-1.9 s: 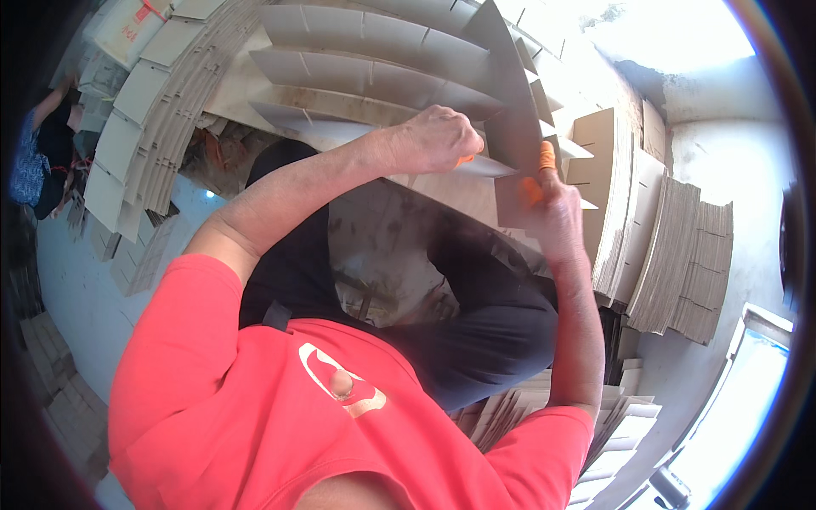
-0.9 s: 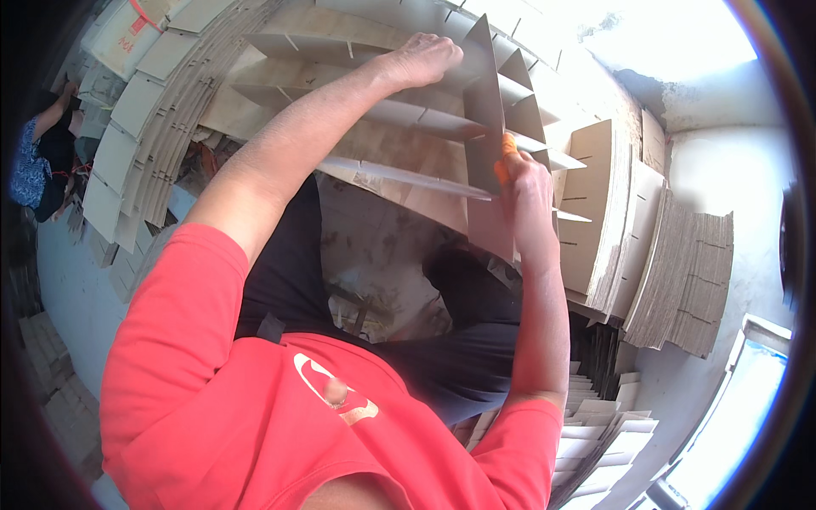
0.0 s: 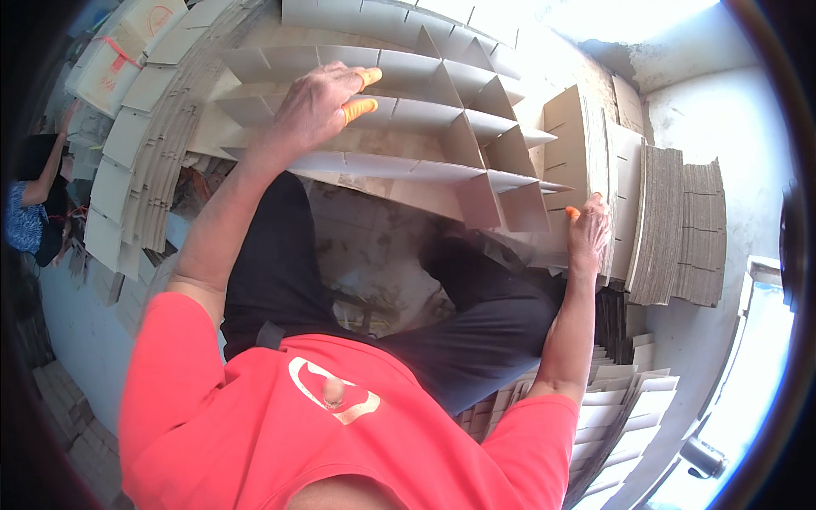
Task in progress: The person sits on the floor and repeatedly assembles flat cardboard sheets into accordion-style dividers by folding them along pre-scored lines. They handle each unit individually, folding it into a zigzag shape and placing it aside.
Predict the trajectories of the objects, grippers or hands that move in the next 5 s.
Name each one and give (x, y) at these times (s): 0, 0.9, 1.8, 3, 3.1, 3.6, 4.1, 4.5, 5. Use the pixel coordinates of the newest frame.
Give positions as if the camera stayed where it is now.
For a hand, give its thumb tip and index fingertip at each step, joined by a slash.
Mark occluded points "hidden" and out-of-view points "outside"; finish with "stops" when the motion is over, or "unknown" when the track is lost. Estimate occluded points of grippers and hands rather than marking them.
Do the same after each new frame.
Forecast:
cardboard divider grid: (408, 117) (369, 116) (340, 110) (382, 108) (381, 108) (377, 113) (379, 114) (398, 121) (392, 117)
short slotted cardboard strip: (567, 159) (593, 82) (434, 101) (413, 116) (414, 116) (421, 117) (423, 127) (411, 121) (411, 121)
short slotted cardboard strip: hidden hidden hidden hidden hidden hidden hidden (564, 149) (585, 153)
left hand: (370, 104)/(375, 74) (368, 156)/(369, 129) (368, 151)/(368, 154) (383, 150)/(379, 149) (382, 151)/(378, 149) (395, 158)/(393, 151) (396, 159)/(394, 155) (377, 153)/(375, 129) (362, 156)/(357, 131)
right hand: (575, 208)/(592, 205) (600, 158)/(617, 149) (471, 142)/(476, 113) (439, 137)/(439, 136) (442, 134)/(443, 132) (440, 172)/(451, 130) (444, 198)/(455, 157) (576, 212)/(597, 207) (614, 199)/(612, 207)

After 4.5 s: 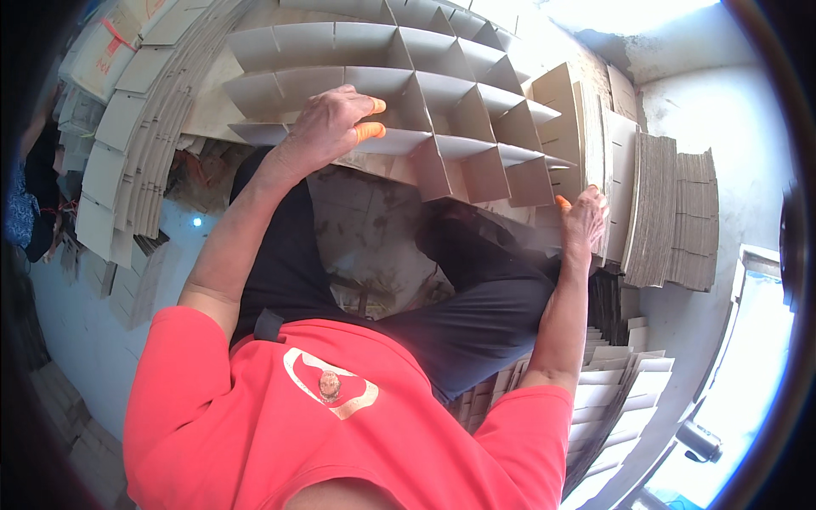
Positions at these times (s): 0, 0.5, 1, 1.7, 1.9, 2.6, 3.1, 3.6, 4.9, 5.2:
cardboard divider grid: (402, 99) (397, 95) (346, 85) (370, 72) (369, 82) (396, 94) (375, 92) (294, 87) (347, 72) (353, 82)
short slotted cardboard strip: (561, 134) (581, 139) (480, 51) (323, 85) (325, 96) (313, 70) stops
short slotted cardboard strip: hidden hidden hidden hidden hidden (564, 134) (646, 112) (317, 61) (286, 85) (300, 91)
left hand: (380, 131)/(379, 107) (366, 133)/(361, 108) (340, 137)/(337, 126) (337, 130)/(336, 131) (344, 129)/(343, 128) (339, 128)/(336, 120) (307, 131)/(306, 96) (283, 128)/(282, 109) (291, 120)/(293, 116) (298, 122)/(297, 115)
right hand: (573, 195)/(593, 191) (610, 183)/(608, 192) (521, 154)/(562, 123) (382, 135)/(387, 97) (358, 143)/(371, 125) (572, 191)/(585, 192) (640, 180)/(655, 181) (366, 104)/(380, 60) (313, 119)/(315, 80) (322, 147)/(319, 103)

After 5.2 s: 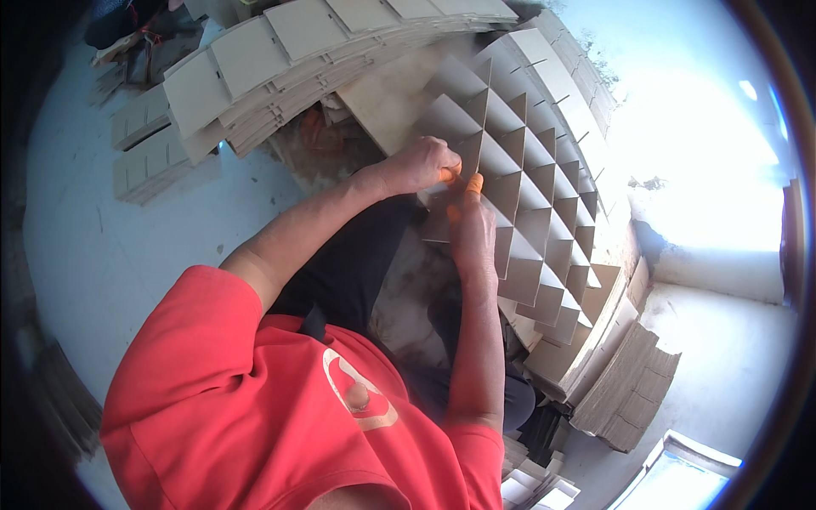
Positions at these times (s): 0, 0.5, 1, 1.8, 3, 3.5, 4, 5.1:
cardboard divider grid: (513, 185) (516, 178) (527, 159) (341, 22) hidden hidden hidden hidden
short slotted cardboard strip: hidden hidden hidden (588, 310) (636, 283) (648, 282) (647, 272) (638, 265)
long slotted cardboard strip: hidden hidden hidden (583, 121) (579, 128) (559, 160) (534, 200) (532, 220)
long slotted cardboard strip: hidden hidden hidden hidden hidden hidden (593, 146) (574, 155)
left hand: (453, 178)/(454, 172) (467, 178)/(519, 140) (518, 151)/(519, 148) (382, 32)/(382, 14) (600, 186)/(602, 181) (588, 218)/(602, 220) (565, 275)/(576, 263) (597, 199)/(607, 200)
right hand: (454, 210)/(475, 176) (555, 190)/(582, 193) (557, 234)/(571, 217) (588, 330)/(591, 340) (616, 293)/(611, 294) (615, 287)/(609, 287) (601, 280)/(599, 278) (593, 272)/(592, 271)

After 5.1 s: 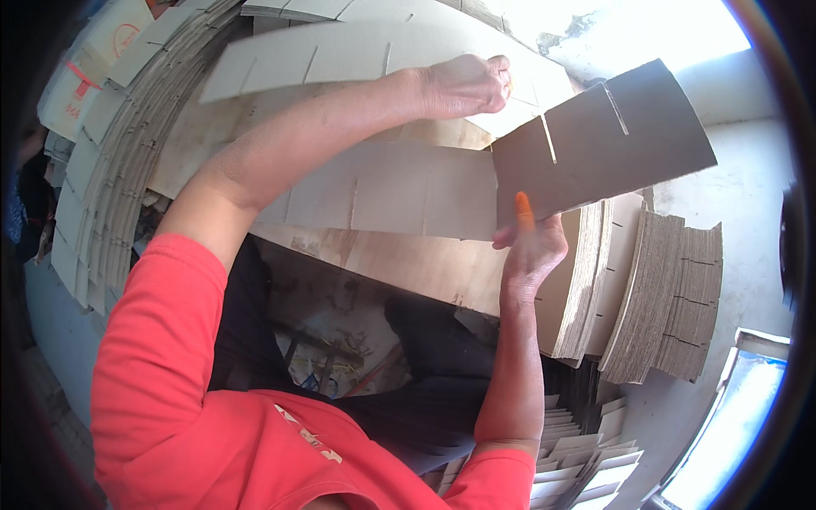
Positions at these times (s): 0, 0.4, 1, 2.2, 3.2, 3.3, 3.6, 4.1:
short slotted cardboard strip: (593, 150) (585, 148) (583, 167) (587, 156) (484, 225) stops
long slotted cardboard strip: (363, 189) (363, 209) (384, 239) (372, 258) (342, 218) (344, 223) (353, 255) (342, 246)
long slotted cardboard strip: (376, 61) (369, 93) (383, 185) (378, 215) (363, 182) (363, 182) (342, 175) (338, 170)
long slotted cardboard strip: hidden (404, 24) (397, 27) (360, 71) (328, 145) stops
short slotted cardboard strip: hidden hidden hidden hidden (555, 230) (556, 227) (582, 222) (565, 224)
left hand: (480, 89)/(496, 81) (477, 147)/(498, 139) (486, 88)/(486, 56) (518, 144)/(525, 140) (356, 224)/(362, 203) (354, 226)/(360, 206) (405, 245)/(416, 182) (379, 264)/(380, 215)
right hand: (523, 198)/(523, 196) (532, 207)/(538, 198) (560, 210)/(562, 219) (554, 205)/(557, 219) (554, 295)/(581, 290) (549, 297)/(574, 291) (583, 282)/(591, 289) (578, 302)/(615, 274)

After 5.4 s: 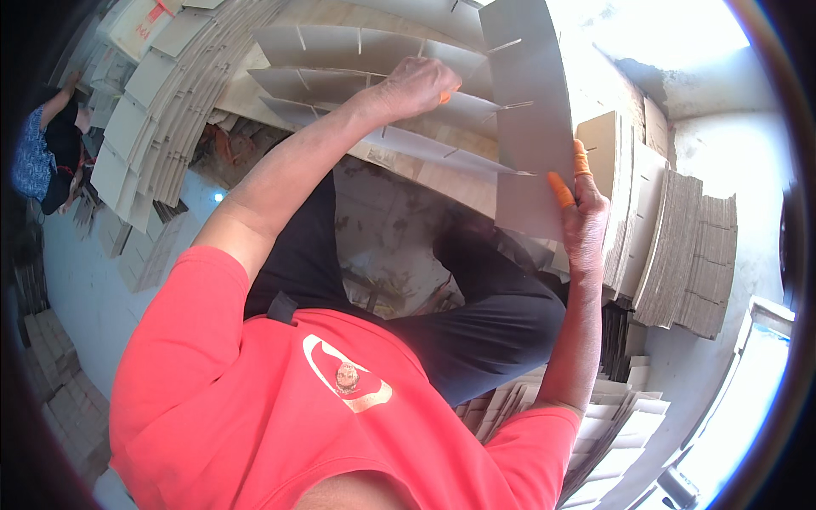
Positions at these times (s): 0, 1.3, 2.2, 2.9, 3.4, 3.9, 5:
long slotted cardboard strip: (408, 143) (408, 143) (423, 147) (378, 133) (374, 132) (383, 130) (418, 143)
short slotted cardboard strip: (533, 117) (498, 130) stops
short slotted cardboard strip: hidden (597, 176) (666, 152) (482, 91) (488, 90) (472, 89) (443, 112)
left hand: (447, 95)/(440, 90) (448, 39)/(450, 14) (391, 120)/(393, 90) (400, 130)/(398, 132) (403, 129)/(400, 131) (407, 132)/(402, 132) (405, 142)/(414, 110)
right hand: (558, 180)/(575, 142) (611, 199)/(630, 194) (661, 206)/(668, 203) (528, 119)/(543, 142) (532, 120)/(539, 124) (509, 122)/(517, 103) (617, 214)/(634, 210)

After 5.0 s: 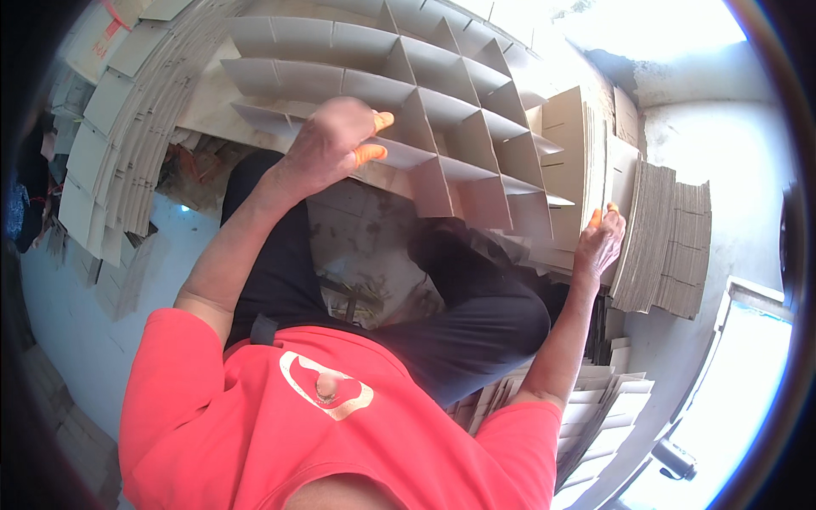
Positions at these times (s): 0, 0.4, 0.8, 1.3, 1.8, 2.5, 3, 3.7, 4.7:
long slotted cardboard strip: (389, 153) (390, 149) (374, 147) (357, 141) (355, 142) (394, 147) (392, 147) (336, 132) (381, 154)
short slotted cardboard strip: (565, 159) (577, 157) (594, 89) (395, 68) (366, 88) (351, 106) stops
short slotted cardboard strip: hidden hidden hidden hidden hidden (567, 164) (578, 160) (394, 56) (302, 77)
left hand: (377, 154)/(385, 121) (366, 148)/(371, 116) (330, 141)/(332, 114) (319, 128)/(320, 128) (323, 126)/(323, 126) (327, 127)/(329, 116) (321, 128)/(324, 114) (273, 117)/(273, 98) (278, 107)/(272, 109)
right hand: (591, 208)/(607, 204) (585, 210)/(598, 214) (598, 183)/(634, 164) (439, 128)/(464, 75) (411, 139)/(411, 89) (588, 197)/(602, 183) (579, 210)/(588, 220) (436, 100)/(454, 67) (321, 88)/(320, 61)

